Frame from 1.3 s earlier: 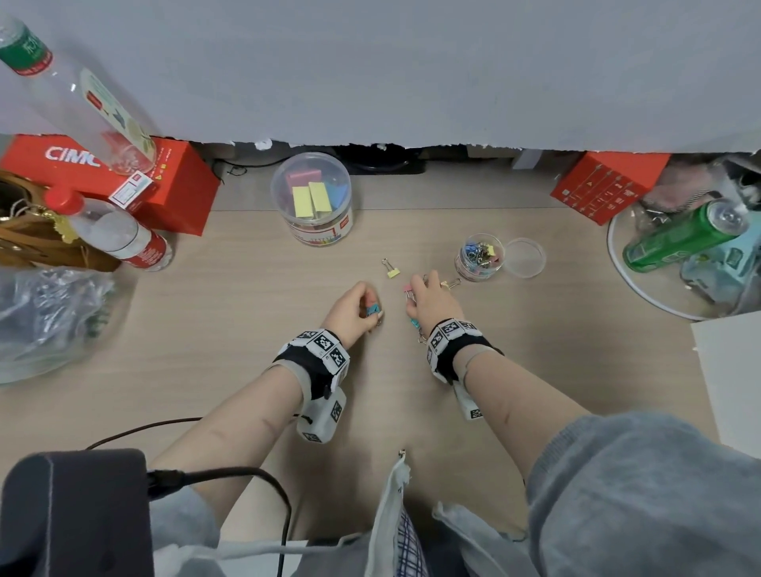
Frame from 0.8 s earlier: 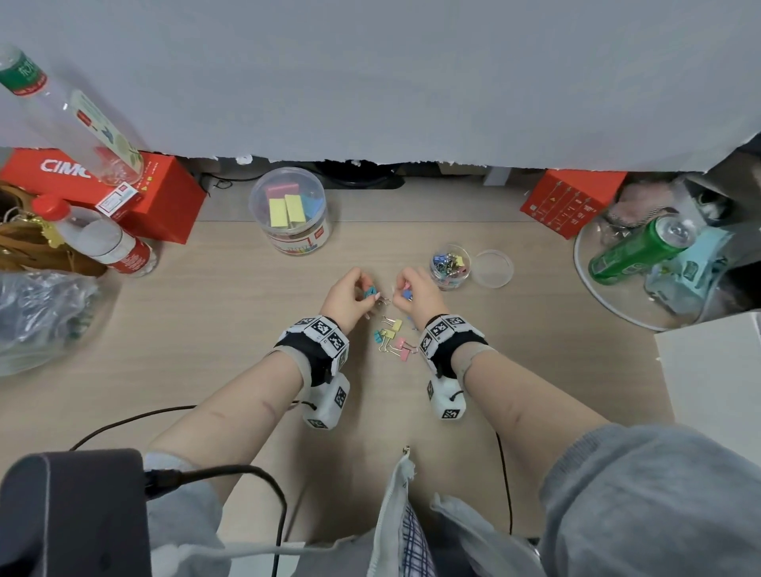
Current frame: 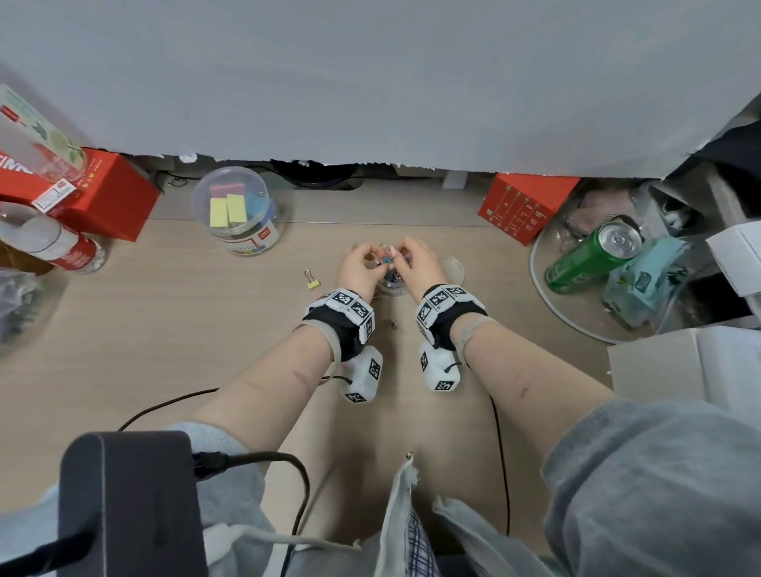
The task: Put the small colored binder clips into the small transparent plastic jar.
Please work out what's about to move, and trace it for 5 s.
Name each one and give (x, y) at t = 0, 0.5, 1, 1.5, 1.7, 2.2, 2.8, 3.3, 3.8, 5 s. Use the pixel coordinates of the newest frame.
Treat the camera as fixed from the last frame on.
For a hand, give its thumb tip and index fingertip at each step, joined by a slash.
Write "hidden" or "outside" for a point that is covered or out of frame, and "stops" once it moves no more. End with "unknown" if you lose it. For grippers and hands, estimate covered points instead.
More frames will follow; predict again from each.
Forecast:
bunch of colored binder clips: (337, 344) (337, 344) (337, 344) (337, 344) (344, 343) (340, 338) (343, 324) (346, 325) (358, 292) (394, 269)
left hand: (388, 264)/(385, 259) (396, 268)/(393, 264) (361, 270)/(370, 258) (344, 308)/(347, 284) (344, 349)/(348, 300) (322, 374)/(328, 303) (331, 347)/(339, 295) (333, 336)/(341, 321) (352, 308)/(351, 292) (369, 263)/(369, 258)
right hand: (394, 252)/(397, 260) (422, 237)/(417, 253) (414, 276)/(429, 266) (375, 322)/(379, 324) (375, 310)/(379, 294) (344, 342)/(364, 311) (331, 345)/(358, 312) (342, 335)/(351, 325) (356, 303)/(357, 298) (398, 282)/(392, 253)

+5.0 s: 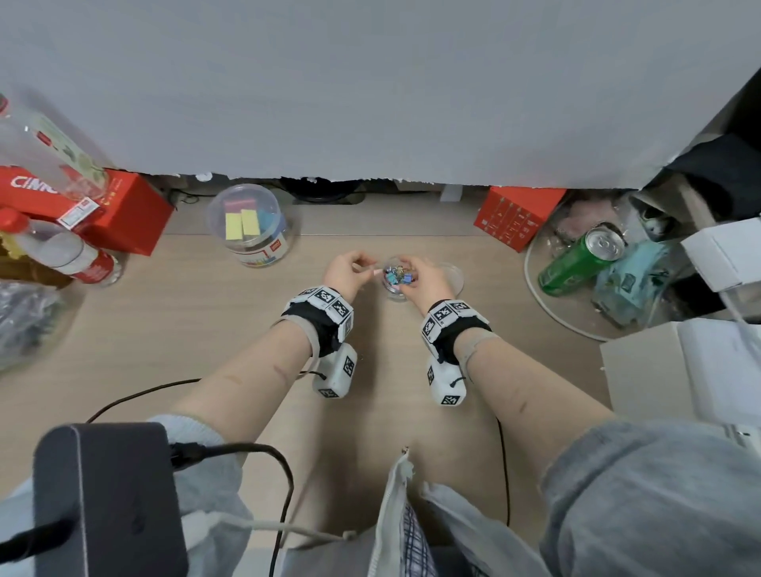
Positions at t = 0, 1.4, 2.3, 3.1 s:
few yellow and pink binder clips: hidden (339, 350) (357, 306) (401, 265)
left hand: (376, 271)/(375, 266) (338, 365)/(338, 341) (362, 314)/(359, 298) (399, 275)/(399, 257)
right hand: (403, 288)/(397, 261) (344, 358)/(355, 343) (370, 311)/(373, 302) (442, 269)/(452, 255)

